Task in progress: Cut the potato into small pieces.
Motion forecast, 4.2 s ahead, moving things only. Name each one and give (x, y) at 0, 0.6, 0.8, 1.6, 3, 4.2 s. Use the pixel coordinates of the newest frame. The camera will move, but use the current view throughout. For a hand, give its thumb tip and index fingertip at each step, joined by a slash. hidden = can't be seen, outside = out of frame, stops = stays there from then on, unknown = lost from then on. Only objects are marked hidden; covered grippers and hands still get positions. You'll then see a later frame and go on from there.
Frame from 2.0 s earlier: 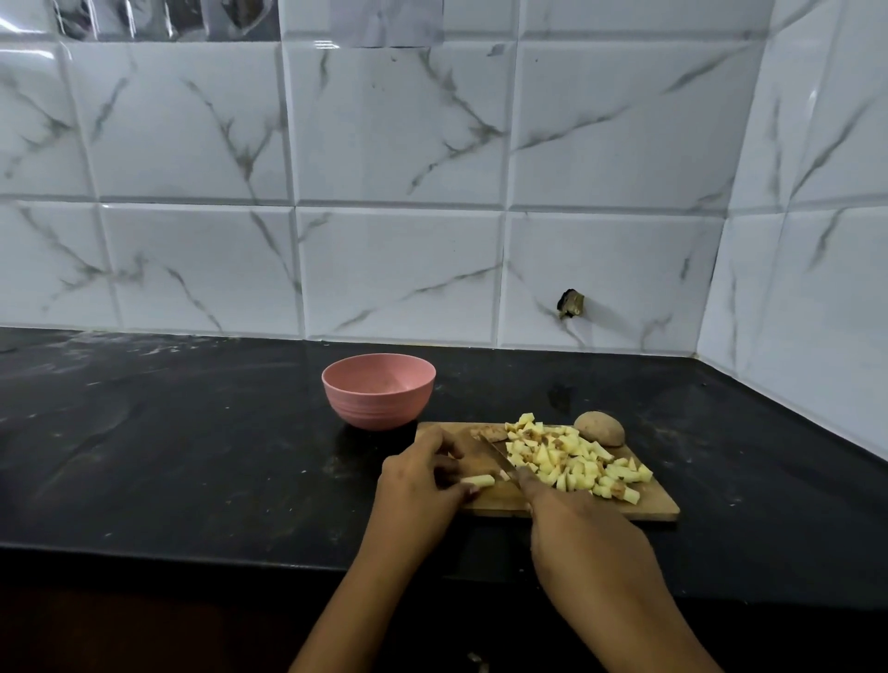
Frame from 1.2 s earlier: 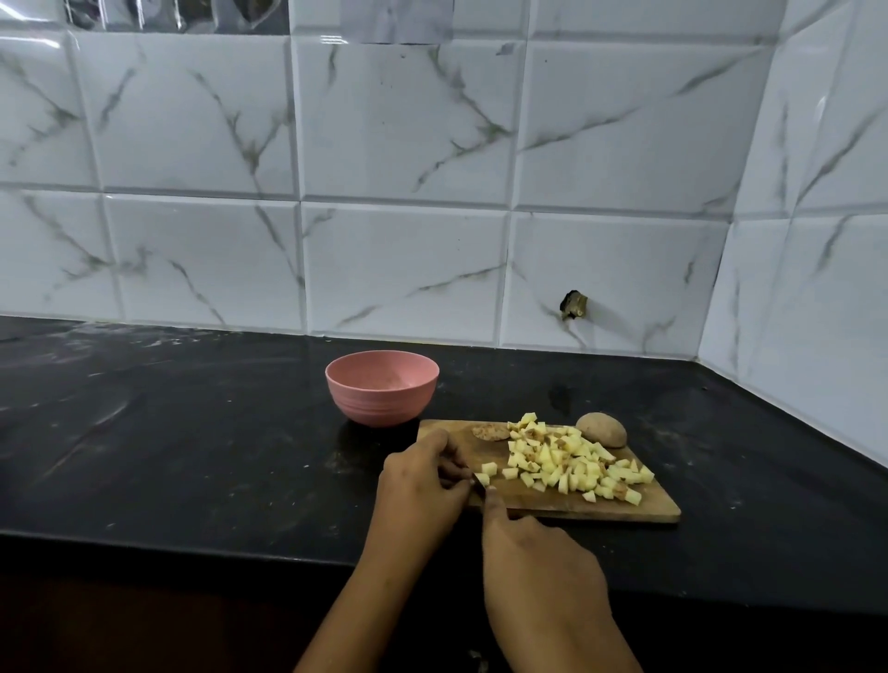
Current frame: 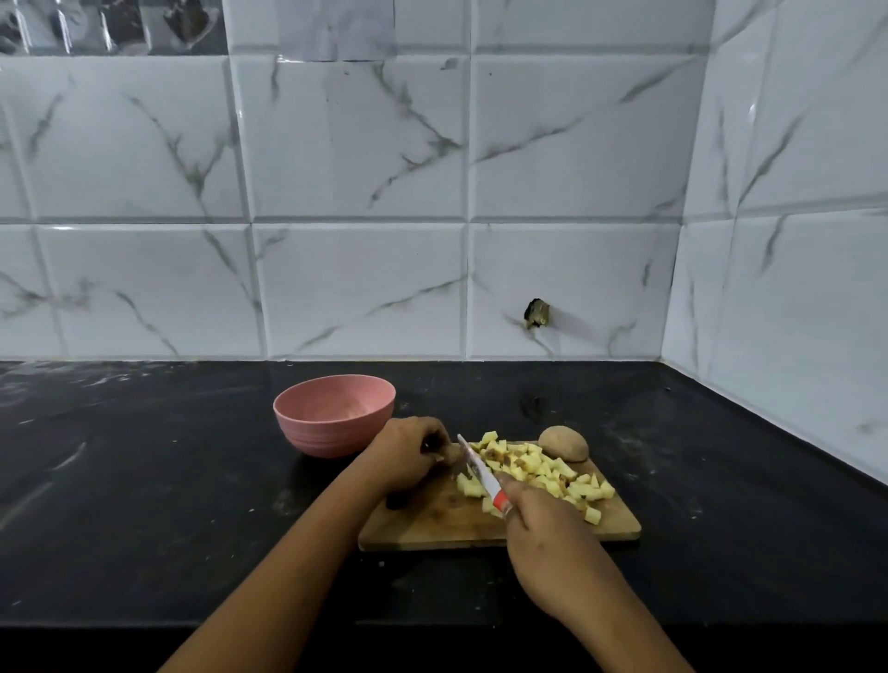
red-handled knife: (490, 483) (474, 475) (469, 473) (486, 481) (457, 506) (501, 512)
potato slice with skin: (451, 454) (441, 479) (444, 482) (445, 492) (433, 492) (434, 468)
left hand: (443, 452)/(449, 442) (431, 461)/(439, 456) (424, 463)/(450, 460) (443, 474)/(443, 464) (429, 473)/(430, 466) (421, 456)/(444, 458)
right hand: (506, 494)/(490, 449) (486, 498)/(469, 464) (483, 485)/(466, 447) (504, 485)/(481, 448) (479, 530)/(457, 472) (525, 512)/(502, 471)

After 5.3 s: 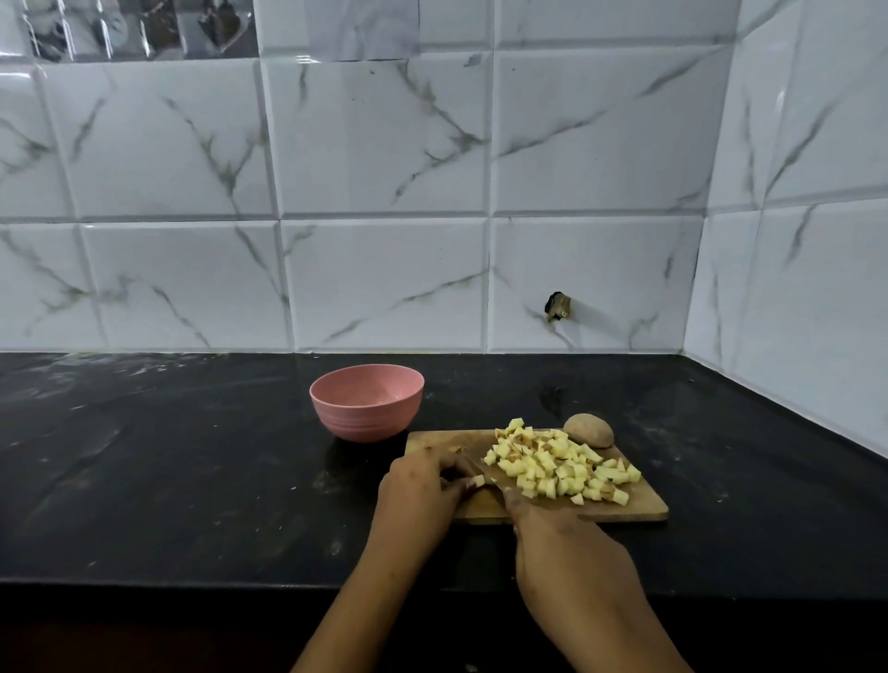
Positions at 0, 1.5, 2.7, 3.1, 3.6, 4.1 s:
left hand: (476, 473)/(480, 467) (472, 468)/(475, 463) (450, 442)/(461, 438) (459, 463)/(470, 454) (460, 471)/(462, 465) (463, 474)/(467, 457)
right hand: (522, 529)/(498, 461) (518, 550)/(492, 465) (526, 503)/(503, 463) (513, 495)/(492, 441) (524, 496)/(502, 456) (505, 508)/(490, 448)

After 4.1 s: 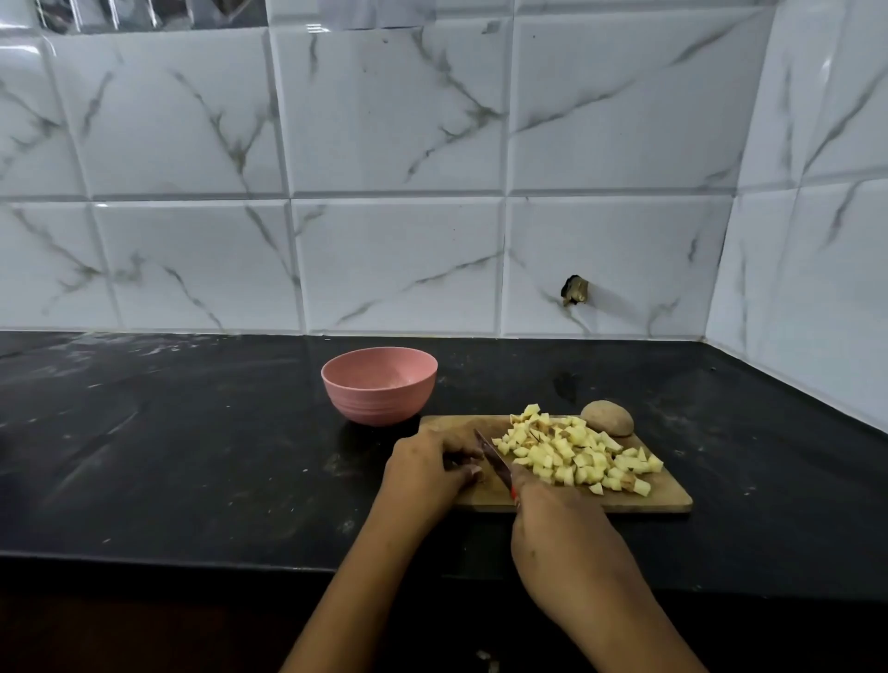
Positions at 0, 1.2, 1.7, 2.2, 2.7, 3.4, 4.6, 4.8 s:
red-handled knife: (502, 469) (519, 492) (535, 475) (531, 472) (506, 467) (491, 471) (516, 464) (499, 465)
thin potato strip: hidden hidden hidden (481, 438) (481, 438) (481, 438) (476, 449) (476, 456)
left hand: (476, 460)/(481, 442) (466, 451)/(479, 439) (473, 430)/(492, 422) (493, 453)/(479, 460) (480, 458)/(477, 461) (477, 458)/(478, 464) (467, 440)/(481, 431) (471, 449)/(473, 425)
right hand: (521, 495)/(506, 434) (537, 522)/(520, 496) (547, 480)/(531, 449) (544, 472)/(529, 428) (528, 522)/(505, 444) (526, 520)/(497, 438) (537, 483)/(516, 437) (523, 501)/(503, 437)

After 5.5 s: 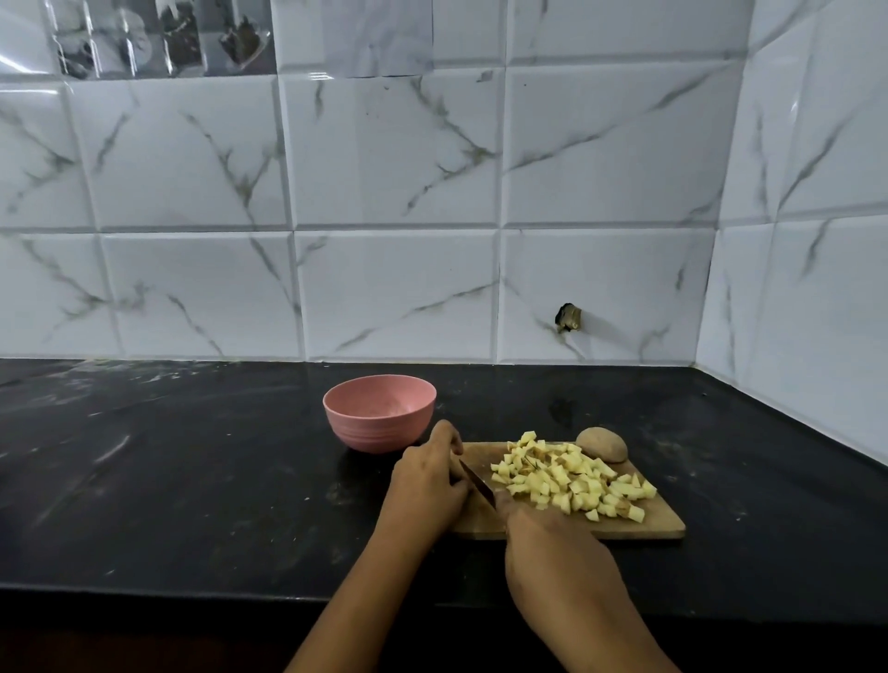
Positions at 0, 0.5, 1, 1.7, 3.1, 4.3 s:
red-handled knife: (486, 490) (548, 461) (625, 402) (532, 391) (531, 475) (626, 407)
whole brown potato: (601, 444) (601, 444) (605, 444) (517, 420) (486, 480) (482, 475)
pile of diced potato: (569, 479) (569, 479) (569, 479) (569, 479) (586, 477) (594, 483)
left hand: (463, 474)/(462, 451) (488, 455)/(496, 434) (502, 423)/(524, 403) (504, 410)/(512, 409) (470, 471)/(497, 463) (556, 386)/(584, 432)
right hand: (518, 532)/(488, 468) (562, 472)/(535, 449) (611, 432)/(626, 430) (506, 411)/(524, 429) (563, 513)/(542, 454) (616, 437)/(597, 415)

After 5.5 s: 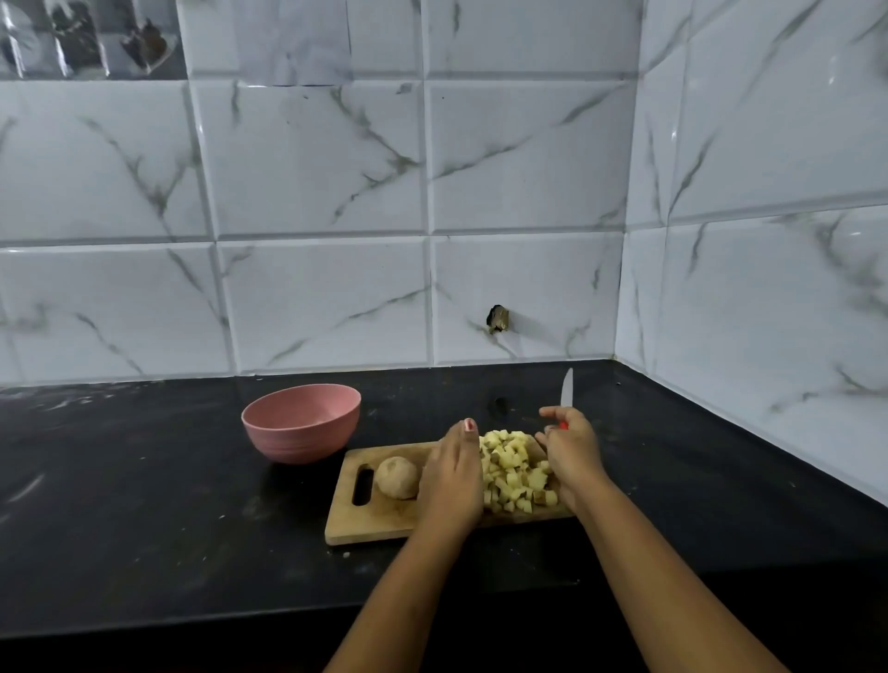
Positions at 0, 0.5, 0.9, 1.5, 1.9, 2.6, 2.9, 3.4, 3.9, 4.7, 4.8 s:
red-handled knife: (565, 408) (540, 400) (486, 398) (437, 476) (424, 465) (437, 503) (434, 473) (421, 473) (429, 505) (426, 490) (425, 488)
whole brown potato: (397, 477) (397, 477) (397, 477) (413, 482) stops
pile of diced potato: (512, 472) (509, 471) (485, 473) stops
left hand: (468, 417)/(465, 412) (463, 392)/(479, 397) (398, 415)/(408, 387) (417, 482)/(405, 462) (409, 472)/(407, 447) (409, 471)/(406, 450) (407, 471)/(406, 448) (407, 472)/(407, 455) (408, 474)/(407, 453) (396, 468)/(404, 454) (399, 470)/(402, 453)
right hand: (552, 433)/(537, 409) (531, 424)/(514, 407) (491, 426)/(471, 398) (463, 512)/(446, 445) (451, 507)/(433, 441) (463, 531)/(435, 481) (452, 482)/(430, 450) (439, 487)/(415, 448) (450, 526)/(427, 482) (423, 508)/(405, 463) (431, 530)/(410, 488)

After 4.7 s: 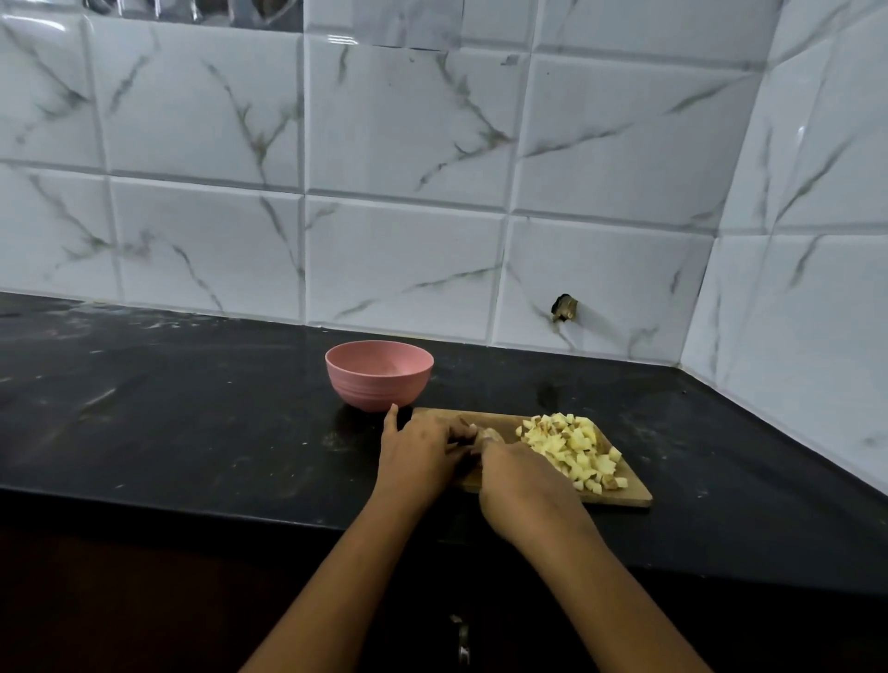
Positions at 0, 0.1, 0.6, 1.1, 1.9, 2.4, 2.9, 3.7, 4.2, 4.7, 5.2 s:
red-handled knife: (502, 452) (502, 450) (502, 441) (480, 441) (477, 460) (533, 424) (492, 417) (516, 400) (539, 393) (552, 395) (554, 396)
whole brown potato: (486, 441) (486, 444) (487, 453) (475, 451) (483, 448) (485, 453) (484, 446) (487, 433) (495, 426) stops
left hand: (470, 428)/(476, 418) (472, 431)/(474, 416) (474, 436)/(474, 427) (466, 433)/(472, 427) (460, 431)/(467, 425) (490, 457)/(478, 412) (487, 464)/(497, 425) (473, 441)/(497, 415) (455, 426)/(507, 416) (506, 439)/(506, 418) (489, 422)/(502, 412)
right hand: (499, 468)/(481, 425) (505, 490)/(484, 449) (517, 460)/(493, 431) (505, 473)/(488, 408) (500, 493)/(479, 433) (537, 443)/(537, 399) (499, 450)/(502, 445) (503, 435)/(514, 419) (522, 421)/(530, 406) (534, 423)/(538, 413) (536, 423)/(540, 417)

